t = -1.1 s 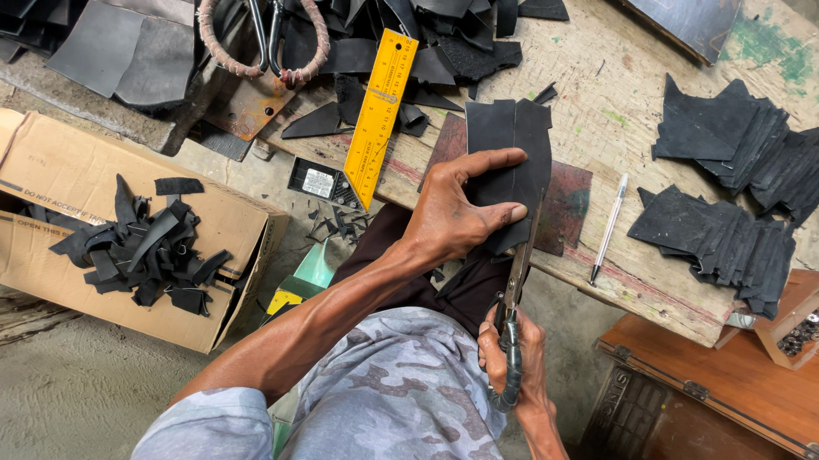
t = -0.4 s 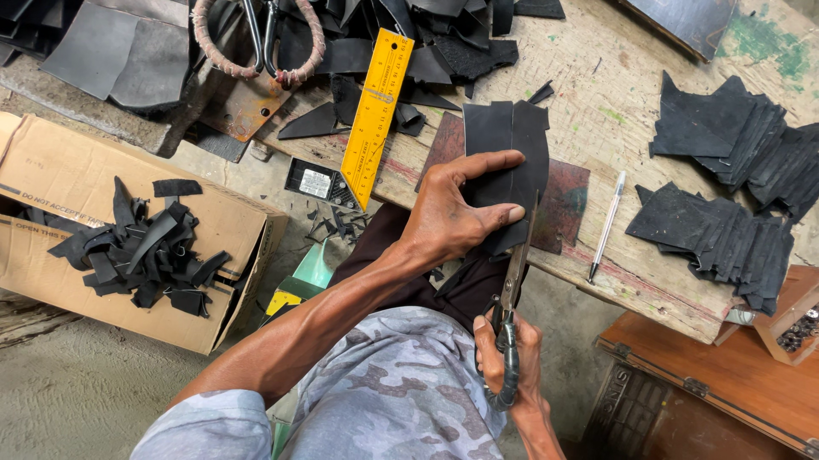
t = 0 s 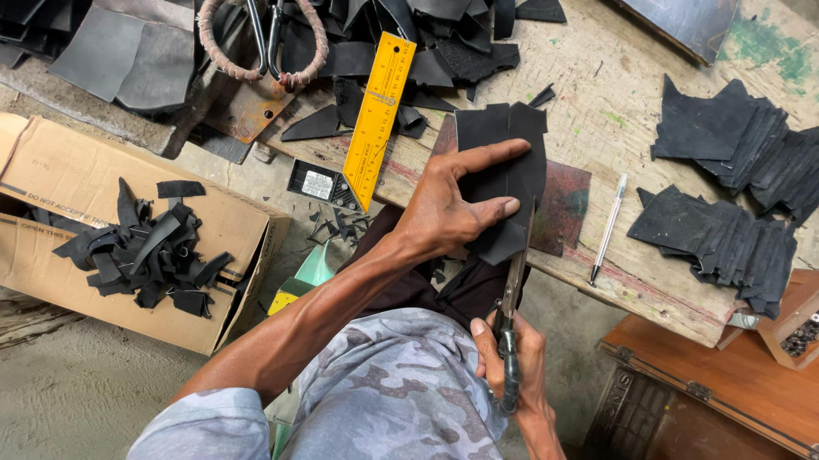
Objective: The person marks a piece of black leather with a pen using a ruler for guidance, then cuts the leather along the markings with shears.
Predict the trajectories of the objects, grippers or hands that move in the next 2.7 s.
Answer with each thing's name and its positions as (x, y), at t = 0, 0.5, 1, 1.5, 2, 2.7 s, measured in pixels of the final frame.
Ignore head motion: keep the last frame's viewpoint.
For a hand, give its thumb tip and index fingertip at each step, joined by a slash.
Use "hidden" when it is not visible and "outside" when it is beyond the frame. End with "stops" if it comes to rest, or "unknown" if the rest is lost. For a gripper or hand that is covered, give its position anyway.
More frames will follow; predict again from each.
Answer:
black leather piece: (503, 181) (509, 209) (508, 209) (507, 209) (505, 211) (508, 239)
left hand: (512, 206)/(524, 146) (521, 222)/(531, 168) (518, 221)/(526, 166) (517, 222)/(525, 168) (516, 222)/(523, 170) (525, 242)/(534, 180)
right hand: (475, 320)/(481, 338) (486, 321)/(488, 320) (488, 327)/(487, 325) (491, 325)/(488, 328) (487, 320)/(486, 333) (481, 314)/(491, 316)

